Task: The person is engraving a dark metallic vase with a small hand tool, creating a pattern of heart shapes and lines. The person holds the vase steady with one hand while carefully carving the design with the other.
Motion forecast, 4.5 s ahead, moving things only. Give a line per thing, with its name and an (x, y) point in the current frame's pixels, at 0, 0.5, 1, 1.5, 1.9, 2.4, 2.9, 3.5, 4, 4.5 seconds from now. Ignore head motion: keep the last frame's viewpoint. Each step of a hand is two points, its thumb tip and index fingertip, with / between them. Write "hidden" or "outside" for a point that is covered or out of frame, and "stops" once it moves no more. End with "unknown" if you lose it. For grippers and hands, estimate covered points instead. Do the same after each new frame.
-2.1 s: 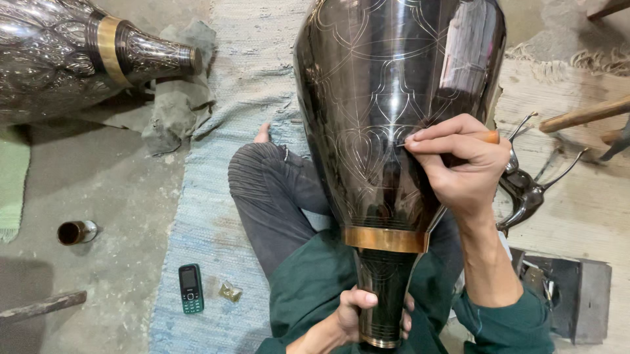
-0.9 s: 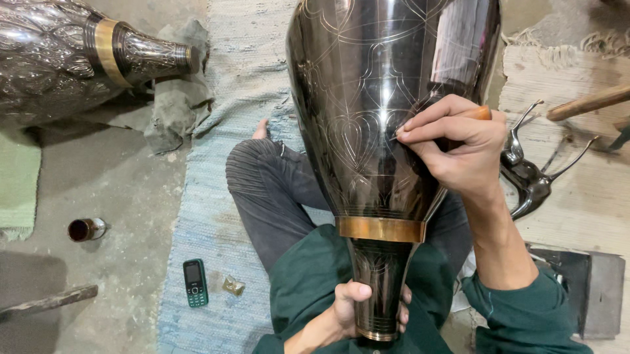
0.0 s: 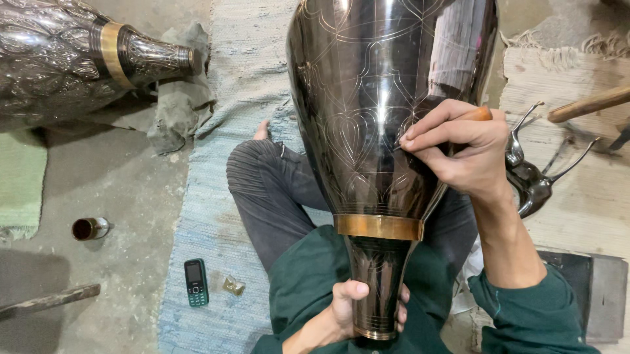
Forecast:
orange-handled engraving tool: (443, 130) (447, 133) (450, 136) (451, 139) (455, 140) (484, 106) (486, 93) (488, 92) (492, 101) (493, 118)
right hand: (409, 139)/(409, 140) (416, 143)/(413, 146) (416, 148)/(418, 153) (420, 155)/(421, 159) (423, 162)/(426, 164) (449, 113)/(466, 84) (447, 105)/(453, 91) (449, 102)/(457, 112) (453, 106)/(460, 119) (451, 118)/(464, 132)

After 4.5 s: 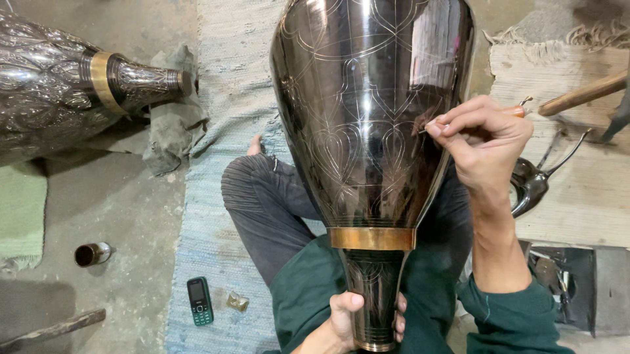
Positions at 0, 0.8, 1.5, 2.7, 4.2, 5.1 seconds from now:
orange-handled engraving tool: (472, 121) (467, 142) (463, 157) (453, 175) (453, 169) (451, 152)
right hand: (432, 124)/(445, 136) (430, 135)/(443, 147) (427, 143)/(436, 160) (418, 159)/(424, 174) (423, 159)/(431, 160) (425, 138)/(434, 134)

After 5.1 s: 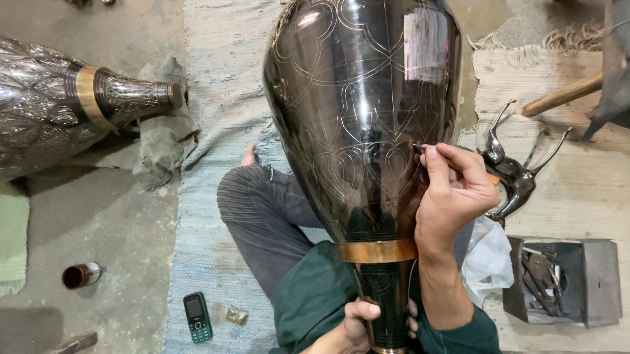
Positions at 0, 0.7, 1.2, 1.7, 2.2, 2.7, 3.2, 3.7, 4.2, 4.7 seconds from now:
dark metallic vase with gold band and heart outlines: (366, 148) (367, 147) (367, 147) (366, 147) (366, 146) (366, 146) (367, 147) (371, 146) (376, 140) (378, 141)
orange-handled engraving tool: (457, 162) (455, 162) (454, 159) (451, 160) (448, 159) (445, 160) (444, 166) (427, 119) (395, 93) (397, 93)
left hand: (375, 306)/(411, 296) (375, 306)/(409, 298) (376, 308)/(408, 299) (376, 309)/(409, 298) (376, 308)/(408, 300) (375, 307)/(408, 299) (375, 309)/(407, 296) (374, 305)/(408, 291) (371, 303)/(403, 286) (372, 303)/(401, 286)
right hand: (430, 149)/(439, 144) (429, 147)/(436, 144) (425, 148)/(432, 145) (419, 147)/(427, 145) (413, 148)/(421, 146) (409, 150)/(418, 148) (413, 155)/(423, 151) (394, 131)/(395, 120) (381, 126)/(370, 120) (383, 129)/(376, 124)

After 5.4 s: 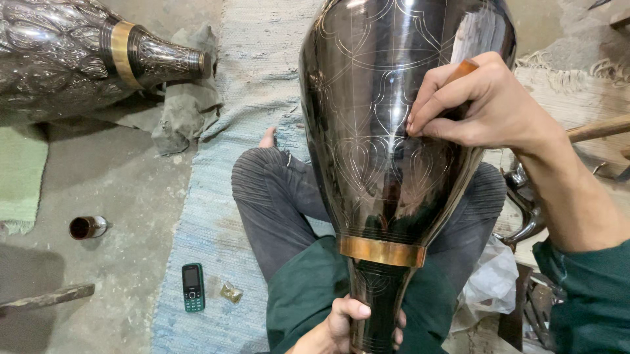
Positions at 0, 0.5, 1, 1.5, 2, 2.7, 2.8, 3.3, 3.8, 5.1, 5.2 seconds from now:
orange-handled engraving tool: (442, 97) (442, 98) (449, 101) (457, 108) (467, 111) (471, 120) (480, 123) (460, 167) (458, 167) (451, 160) (452, 160)
right hand: (419, 131)/(411, 126) (420, 129)/(412, 127) (422, 130)/(420, 127) (430, 132)/(425, 128) (433, 131)/(433, 129) (436, 136)/(436, 136) (437, 125)/(445, 123) (425, 149)/(439, 141) (421, 149)/(428, 147) (415, 153)/(416, 151) (416, 154)/(418, 152)

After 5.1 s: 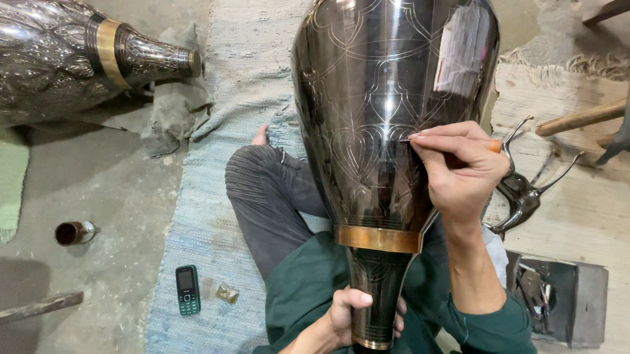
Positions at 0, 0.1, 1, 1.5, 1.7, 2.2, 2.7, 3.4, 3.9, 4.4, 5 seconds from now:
orange-handled engraving tool: (452, 143) (452, 142) (453, 142) (459, 148) (458, 145) (461, 150) (463, 154) (486, 119) (487, 113) (490, 118) (489, 127)
right hand: (416, 138)/(418, 136) (418, 139)/(420, 136) (418, 148)/(419, 148) (423, 154)/(425, 154) (421, 149)/(424, 151) (425, 156)/(428, 158) (432, 161)/(432, 167) (448, 126)/(459, 104) (447, 124)/(453, 122) (449, 125)/(455, 132) (449, 128)/(455, 136)

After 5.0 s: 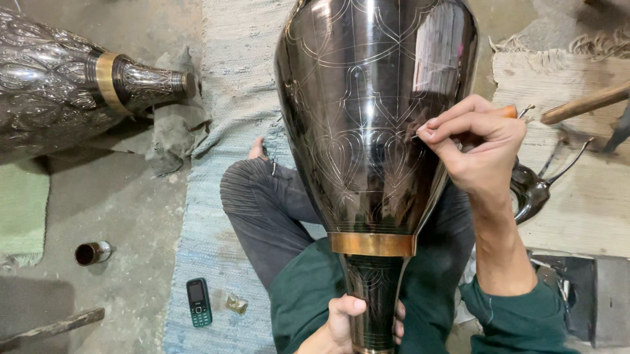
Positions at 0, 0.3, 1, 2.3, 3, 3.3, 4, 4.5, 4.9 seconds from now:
orange-handled engraving tool: (465, 124) (469, 136) (467, 151) (464, 171) (463, 176) (459, 178) (453, 187) (452, 192) (448, 194)
right hand: (424, 128)/(430, 136) (428, 134)/(437, 147) (430, 144)/(435, 157) (429, 158)/(435, 170) (427, 161)/(433, 172) (424, 163)/(431, 173) (415, 173)/(422, 184) (413, 176)/(421, 186) (409, 178)/(416, 191)

